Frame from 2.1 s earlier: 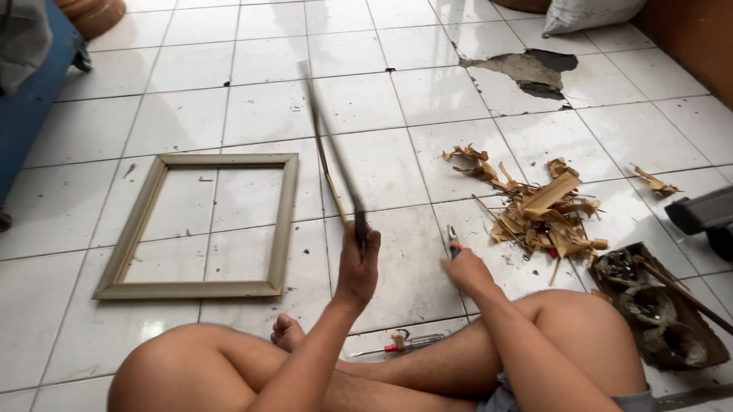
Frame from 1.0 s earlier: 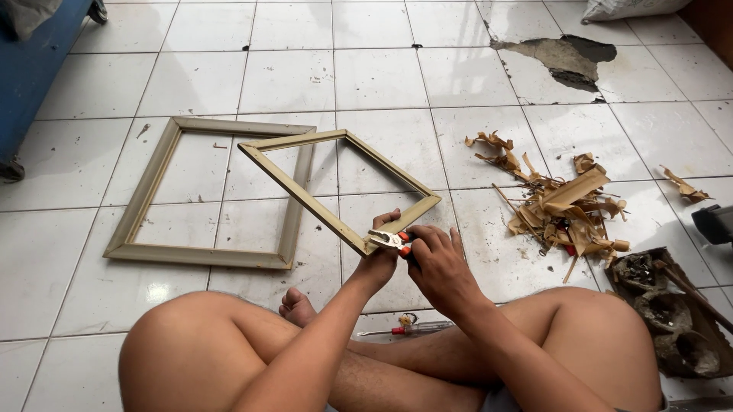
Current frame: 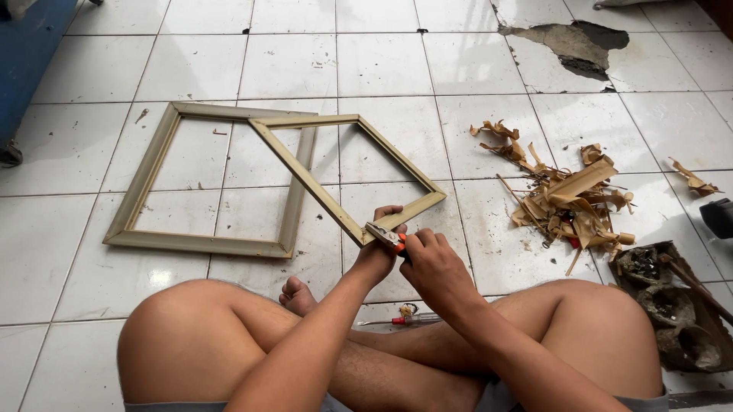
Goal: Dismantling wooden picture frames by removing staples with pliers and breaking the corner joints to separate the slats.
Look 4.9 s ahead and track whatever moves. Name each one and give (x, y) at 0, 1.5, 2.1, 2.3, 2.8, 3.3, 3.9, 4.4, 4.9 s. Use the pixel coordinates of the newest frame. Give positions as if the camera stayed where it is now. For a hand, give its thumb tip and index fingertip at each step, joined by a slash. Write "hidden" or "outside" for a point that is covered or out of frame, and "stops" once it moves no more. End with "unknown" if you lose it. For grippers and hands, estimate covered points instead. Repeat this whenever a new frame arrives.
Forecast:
pliers with red and black handles: (395, 241) (496, 233) (500, 241) stops
black and gold frame slat: (400, 154) hidden (325, 168) (334, 171) (346, 150) (338, 151) (339, 145) stops
black and gold frame slat: (407, 213) hidden (360, 232) (360, 243) (344, 225) (335, 223) (327, 219) stops
black and gold frame slat: (307, 181) hidden (462, 205) (460, 207) (459, 220) (459, 213) (416, 206) (343, 189) (348, 202)
black and gold frame slat: (305, 120) hidden (425, 140) (432, 136) (447, 144) (447, 144) (447, 153) (465, 187) (452, 207)
left hand: (402, 224)/(398, 212) (382, 204)/(387, 192) (393, 257)/(382, 221) (357, 224)/(344, 251) (337, 229)/(365, 228) (329, 223)/(348, 222) (386, 202)/(395, 197) (347, 195)/(367, 202) (341, 200)/(367, 209)
right hand: (410, 262)/(413, 255) (484, 232)/(499, 230) (455, 214)/(441, 211) (459, 205)/(442, 221) (449, 216)/(437, 234) (454, 205)/(441, 207) (443, 201)/(427, 217) (414, 236)/(419, 216) (452, 205)/(437, 216)

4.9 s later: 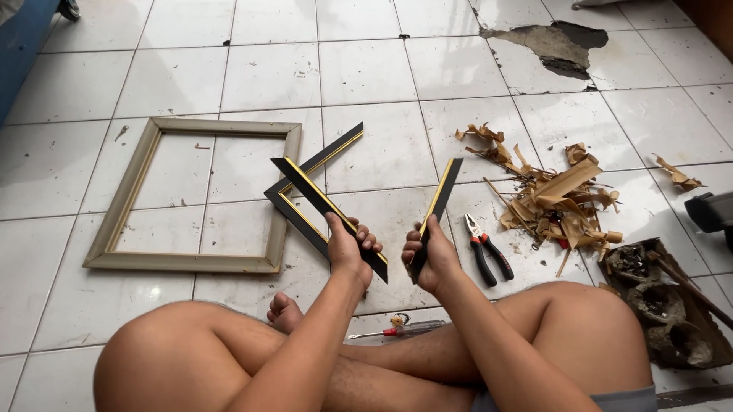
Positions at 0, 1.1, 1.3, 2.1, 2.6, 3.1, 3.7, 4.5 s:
pliers with red and black handles: (484, 247) (484, 247) (484, 247) (484, 247) (484, 247) (483, 248) (400, 274) (401, 267)
black and gold frame slat: (320, 157) (291, 164) (324, 194) (334, 225) (320, 236) (336, 245) (307, 227) (305, 218)
black and gold frame slat: (308, 232) (348, 224) (425, 224) (418, 224) (403, 220) stops
black and gold frame slat: (330, 216) (368, 220) stops
black and gold frame slat: (434, 217) (435, 237) stops
left hand: (324, 213)/(351, 221) (375, 214)/(365, 222) (368, 215)/(376, 241) (324, 224)/(351, 230) (336, 232)/(338, 235) (366, 254)/(354, 234) (349, 228)/(324, 216) (343, 222)/(322, 212)
right hand: (437, 213)/(423, 225) (402, 219)/(390, 225) (475, 210)/(450, 207) (423, 224)/(406, 232) (407, 258)/(414, 250) (472, 267)/(486, 265) (398, 267)/(405, 287) (400, 263)/(399, 279)

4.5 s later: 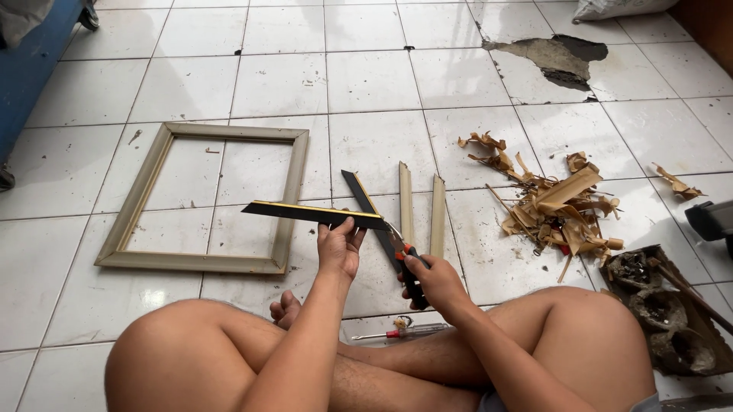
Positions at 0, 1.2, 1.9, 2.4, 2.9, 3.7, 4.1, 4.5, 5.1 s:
pliers with red and black handles: (407, 259) (430, 248) (415, 257) (446, 249) (490, 236) (455, 244) (443, 240) (421, 242) (441, 243)
black and gold frame slat: (315, 215) (338, 206) (336, 206) (347, 207) (383, 206) (368, 243) (345, 251) (351, 251) (351, 251)
black and gold frame slat: (407, 215) (407, 215) (407, 215) (407, 215) (407, 215) (407, 215) (407, 215) (407, 215) (349, 232)
left hand: (351, 220)/(331, 211) (361, 216)/(339, 205) (362, 217)/(338, 206) (369, 219)/(349, 206) (373, 240)/(377, 229) (363, 262)/(339, 265) (325, 259)/(343, 239) (365, 245)/(365, 226) (361, 240)/(358, 226)
right hand: (406, 259)/(404, 274) (412, 268)/(419, 278) (408, 278)/(409, 287) (445, 244)/(449, 253) (492, 238)/(494, 247) (443, 247)/(433, 257) (417, 263)/(430, 269) (398, 273)/(411, 270) (430, 243)/(420, 261)

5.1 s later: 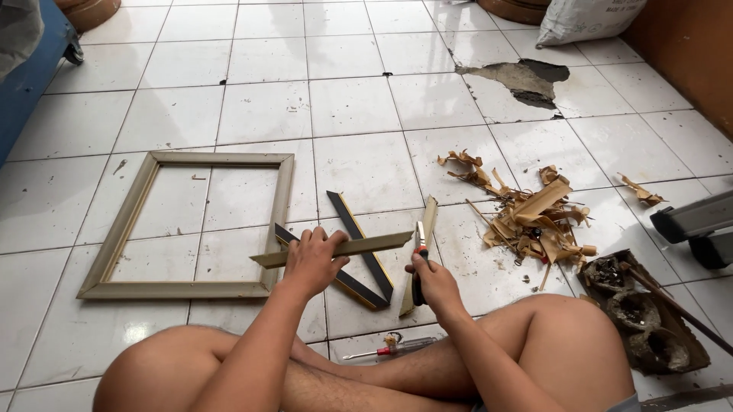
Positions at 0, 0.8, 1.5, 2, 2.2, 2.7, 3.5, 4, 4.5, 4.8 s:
pliers with red and black handles: (420, 255) (416, 253) (404, 264) (407, 267) (457, 248) (465, 255) (436, 254) (408, 260) (417, 257) (415, 258)
black and gold frame slat: (333, 250) (303, 239) (302, 236) (313, 238) (312, 246) (322, 253) (317, 244) stops
black and gold frame slat: (357, 238) (357, 238) (357, 238) (357, 238) (357, 238) (357, 238) (362, 220) (351, 246) (362, 251) (364, 249)
left hand: (346, 257)/(343, 243) (347, 238)/(324, 242) (347, 242)/(324, 241) (351, 236)/(330, 244) (348, 230)/(326, 242) (311, 244)/(287, 237) (372, 242)/(346, 227) (343, 266)/(346, 238) (356, 270)/(359, 240) (357, 267)/(362, 238)
right hand: (413, 257)/(405, 275) (414, 266)/(415, 282) (405, 279)/(412, 290) (409, 264)/(418, 277) (457, 246)/(462, 257) (473, 250)/(475, 260) (420, 263)/(421, 275) (403, 265)/(400, 270) (410, 264)/(409, 269) (411, 266)/(407, 272)

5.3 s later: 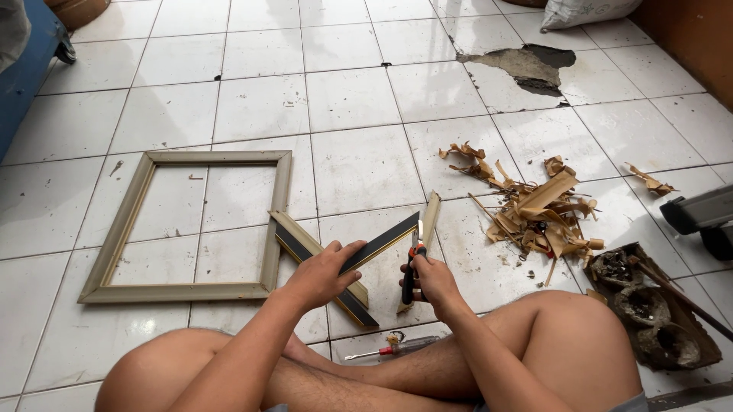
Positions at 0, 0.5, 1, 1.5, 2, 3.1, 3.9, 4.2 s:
pliers with red and black handles: (416, 257) (415, 255) (421, 256) (416, 259) (415, 260) (491, 221) (424, 259) (396, 276)
black and gold frame slat: (362, 255) (361, 253) (362, 252) (359, 255) (360, 257) (349, 252) (319, 229) (307, 230)
left hand: (357, 272)/(361, 243) (356, 271)/(360, 242) (354, 271)/(359, 241) (352, 272)/(357, 243) (354, 273)/(360, 243) (350, 250)/(351, 241) (323, 232)/(319, 227) (309, 231)/(305, 229)
right hand: (411, 263)/(413, 275) (416, 258)/(419, 268) (415, 264)/(411, 269) (415, 269)/(412, 278) (412, 264)/(414, 274) (496, 220)/(497, 225) (421, 273)/(418, 276) (389, 291)/(392, 300)

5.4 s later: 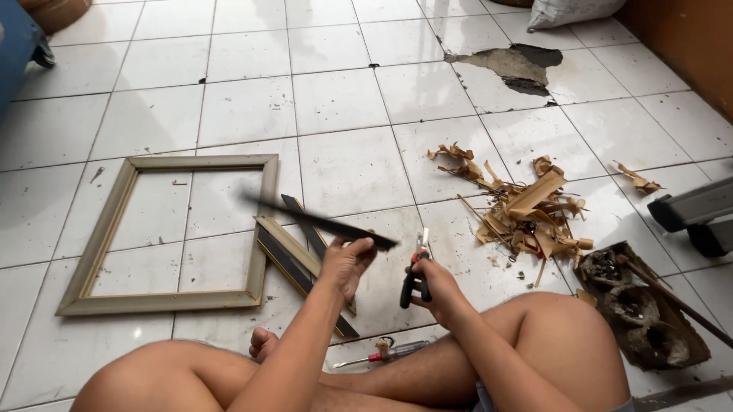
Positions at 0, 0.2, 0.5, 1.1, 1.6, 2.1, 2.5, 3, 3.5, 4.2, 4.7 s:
pliers with red and black handles: (418, 262) (394, 266) (380, 270) (383, 270) (383, 268) (454, 245) (460, 247) (397, 265) (396, 266) (468, 250) (416, 256)
black and gold frame slat: (322, 223) (282, 263) (303, 282) (312, 286) (311, 286) (313, 269) (320, 266) (314, 272) (315, 276) (357, 232) (299, 265)
left hand: (373, 243)/(358, 233) (347, 235)/(338, 237) (353, 245)/(347, 249) (359, 245)/(355, 250) (358, 244)/(357, 248) (356, 238)/(352, 242) (360, 238)/(356, 242) (364, 244)/(359, 249) (368, 242)/(364, 246) (362, 259)/(353, 238) (295, 258)/(290, 269)
right hand: (414, 268)/(413, 264) (395, 278)/(392, 277) (377, 282)/(373, 285) (378, 280)/(374, 285) (384, 279)/(382, 285) (458, 250)/(452, 243) (464, 255)/(464, 241) (393, 274)/(389, 276) (393, 272)/(385, 277) (473, 256)/(474, 244) (419, 275)/(409, 269)

